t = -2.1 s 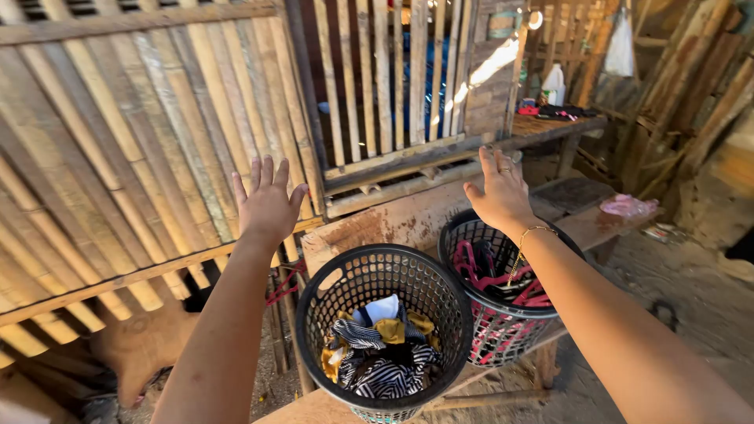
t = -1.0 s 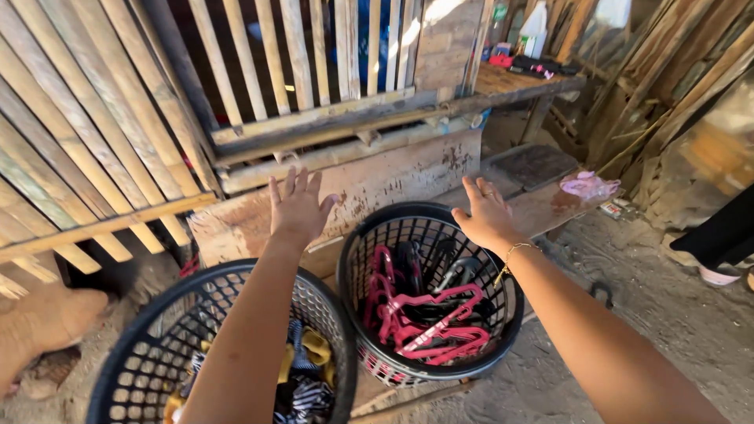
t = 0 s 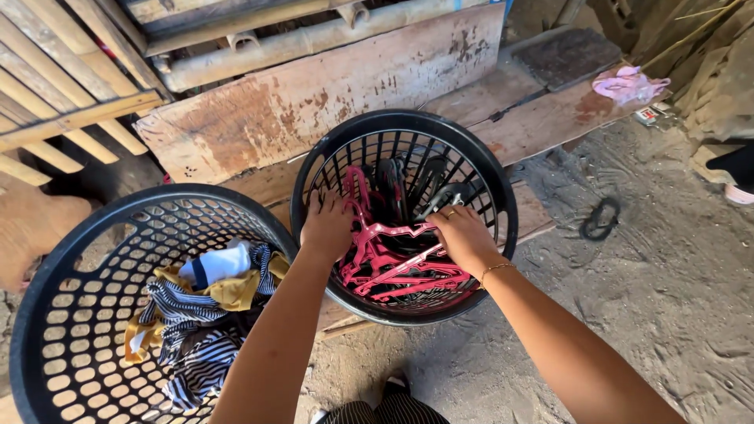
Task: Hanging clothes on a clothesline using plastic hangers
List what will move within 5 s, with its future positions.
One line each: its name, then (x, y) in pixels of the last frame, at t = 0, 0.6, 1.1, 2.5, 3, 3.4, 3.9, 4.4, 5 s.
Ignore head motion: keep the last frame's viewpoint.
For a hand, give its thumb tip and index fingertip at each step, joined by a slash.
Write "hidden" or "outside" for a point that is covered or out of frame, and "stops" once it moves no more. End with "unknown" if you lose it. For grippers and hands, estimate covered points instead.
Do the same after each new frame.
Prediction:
pink plastic hanger: (398, 247) (396, 232) (418, 178) (226, 269) (239, 295) (239, 306) (244, 303) (245, 302) (224, 285)
left hand: (349, 230)/(350, 208) (354, 242)/(347, 222) (385, 188)/(376, 186) (135, 321)/(128, 321) (140, 334)/(143, 334) (176, 349)/(163, 326) (207, 349)/(183, 312) (227, 359)/(218, 348) (206, 389)/(206, 383)
right hand: (436, 233)/(431, 223) (431, 213)/(452, 220) (478, 165)/(490, 173) (243, 250)/(260, 239) (251, 279)/(262, 263) (259, 299)/(254, 278) (257, 299)/(258, 273) (256, 299)/(260, 275) (236, 276)/(236, 261)

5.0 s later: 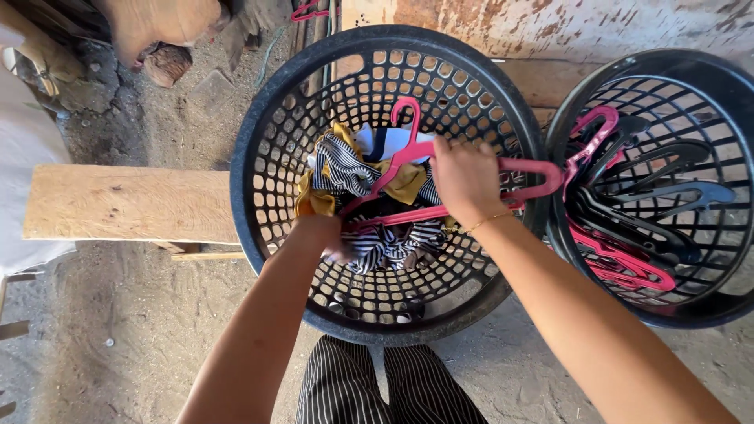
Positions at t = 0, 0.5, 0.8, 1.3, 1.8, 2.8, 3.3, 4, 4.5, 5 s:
pink plastic hanger: (430, 171) (451, 163) (451, 153) (448, 164) (448, 166) (512, 115) (495, 96) (433, 126) (409, 88) (418, 127)
thin-striped buttoned tank top: (344, 167) (344, 167) (344, 167) (344, 167) (363, 147) (355, 152) (369, 170) (375, 189) (371, 183) (375, 191)
navy and white wide-striped garment: (379, 247) (370, 236) (365, 255) (358, 243) stops
left hand: (340, 253)/(333, 246) (353, 180)/(353, 193) (342, 250)/(327, 235) (351, 195)/(338, 157) (364, 150)/(344, 147) (323, 63)/(322, 76) (341, 53)/(344, 77) (361, 149)/(348, 121) (342, 142)/(317, 142) (338, 153)/(323, 142)
right hand: (430, 165)/(438, 149) (454, 156)/(468, 141) (464, 145)/(463, 125) (450, 154)/(459, 149) (447, 157)/(455, 151) (520, 104)/(530, 80) (507, 86)/(520, 63) (437, 130)/(442, 107) (445, 140)/(436, 98) (440, 178)/(436, 167)

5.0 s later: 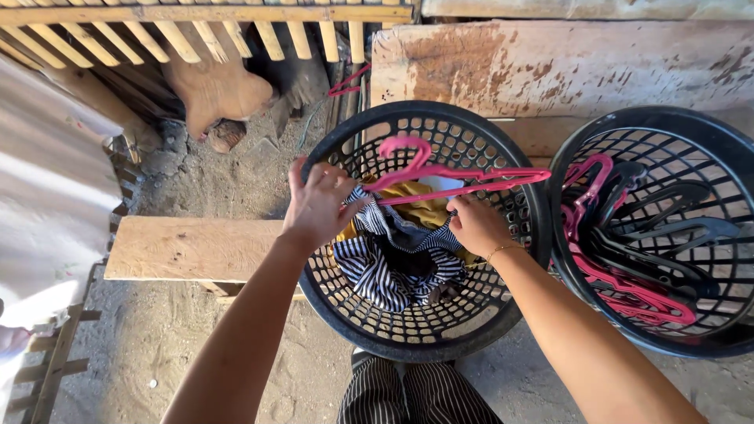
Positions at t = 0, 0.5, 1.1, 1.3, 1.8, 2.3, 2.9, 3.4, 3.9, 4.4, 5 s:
pink plastic hanger: (430, 177) (433, 172) (429, 170) (428, 168) (427, 168) (422, 169) (422, 178) (421, 161) (405, 122) (387, 144) (397, 132)
thin-striped buttoned tank top: (395, 227) (392, 221) (388, 218) (379, 215) (374, 215) (395, 234) (397, 231) (410, 226) (412, 216) (417, 219) (410, 225)
mustard yellow garment: (417, 204) (417, 204) (416, 205) (418, 217) (414, 219) (416, 193) stops
left hand: (365, 199)/(354, 190) (367, 197)/(351, 186) (367, 195)/(350, 185) (366, 193)/(349, 185) (366, 193)/(350, 185) (363, 198)/(345, 191) (362, 198)/(347, 193) (362, 195)/(352, 183) (331, 170)/(331, 154) (302, 177)/(305, 165) (323, 164)/(317, 148)
right hand: (453, 220)/(450, 211) (440, 225)/(431, 209) (431, 235)/(443, 241) (430, 243)/(439, 240) (415, 250)/(403, 241) (438, 219)/(446, 206) (440, 212)/(443, 204) (448, 189)/(459, 186) (478, 155)/(482, 153) (528, 133)/(529, 123) (459, 164)/(480, 162)

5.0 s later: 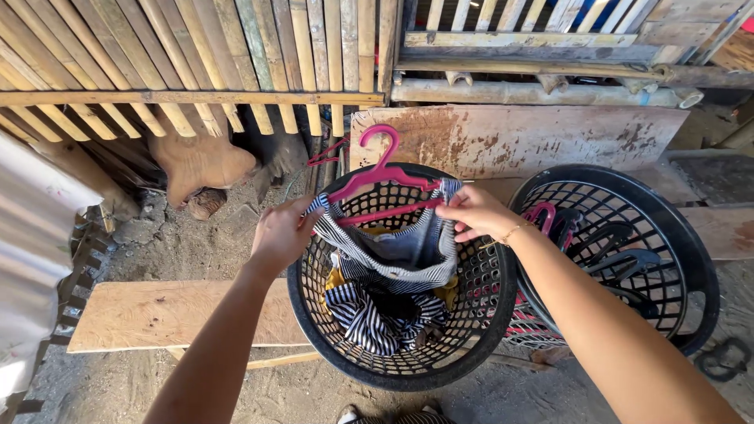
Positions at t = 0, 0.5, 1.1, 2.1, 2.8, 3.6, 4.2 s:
pink plastic hanger: (383, 184) (384, 188) (392, 188) (404, 198) (412, 195) (391, 184) (387, 136)
thin-striped buttoned tank top: (398, 261) (398, 257) (399, 256) (398, 259) (401, 262) (396, 258) (378, 246)
left hand: (322, 211)/(316, 199) (319, 210)/(315, 203) (331, 210)/(325, 203) (338, 219)/(333, 205) (336, 203)/(323, 193) (359, 201)/(358, 183) (334, 155)/(329, 142)
right hand: (435, 207)/(451, 207) (450, 184)/(457, 187) (457, 174)/(466, 177) (416, 201)/(421, 195) (426, 198)/(432, 190) (413, 191)/(416, 176) (424, 150)/(433, 119)

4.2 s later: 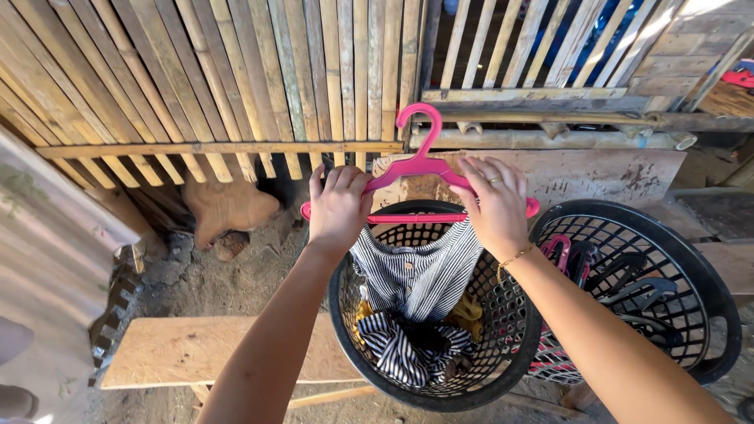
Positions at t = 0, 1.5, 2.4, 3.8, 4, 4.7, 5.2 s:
pink plastic hanger: (418, 177) (328, 101) hidden hidden hidden hidden hidden
thin-striped buttoned tank top: (412, 273) (420, 420) outside hidden hidden hidden hidden
left hand: (372, 194)/(368, 182) (193, 173)/(161, 112) unknown
right hand: (452, 187)/(459, 161) (437, 136)/(455, 16) unknown

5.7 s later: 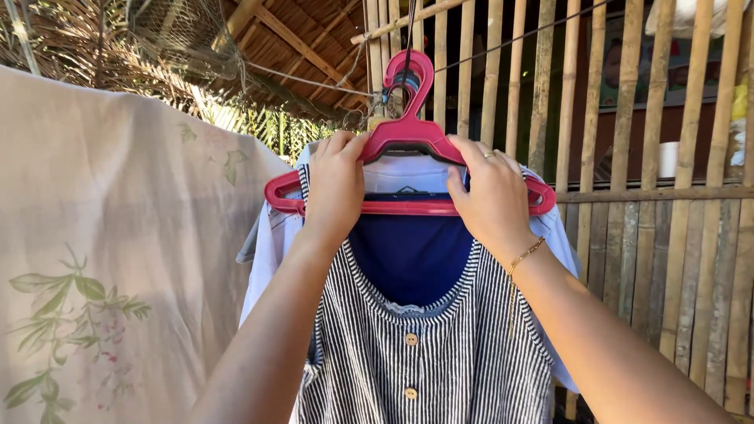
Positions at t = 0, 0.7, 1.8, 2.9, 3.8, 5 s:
pink plastic hanger: (409, 141) (409, 141) (392, 136) (399, 132) stops
thin-striped buttoned tank top: (418, 351) (422, 311) (401, 260) (407, 256) (403, 273) (408, 274)
bunch of blue and white tops on hangers: (409, 236) (412, 220) (392, 191) stops
left hand: (357, 163)/(369, 138) (366, 157)/(374, 136) (361, 149)/(367, 139) (374, 143)/(372, 132) (339, 160)/(350, 134) (346, 137)/(344, 135)
right hand: (453, 169)/(450, 139) (446, 157)/(441, 136) (420, 151)/(419, 140) (429, 142)/(427, 129) (443, 167)/(441, 140) (454, 145)/(446, 140)

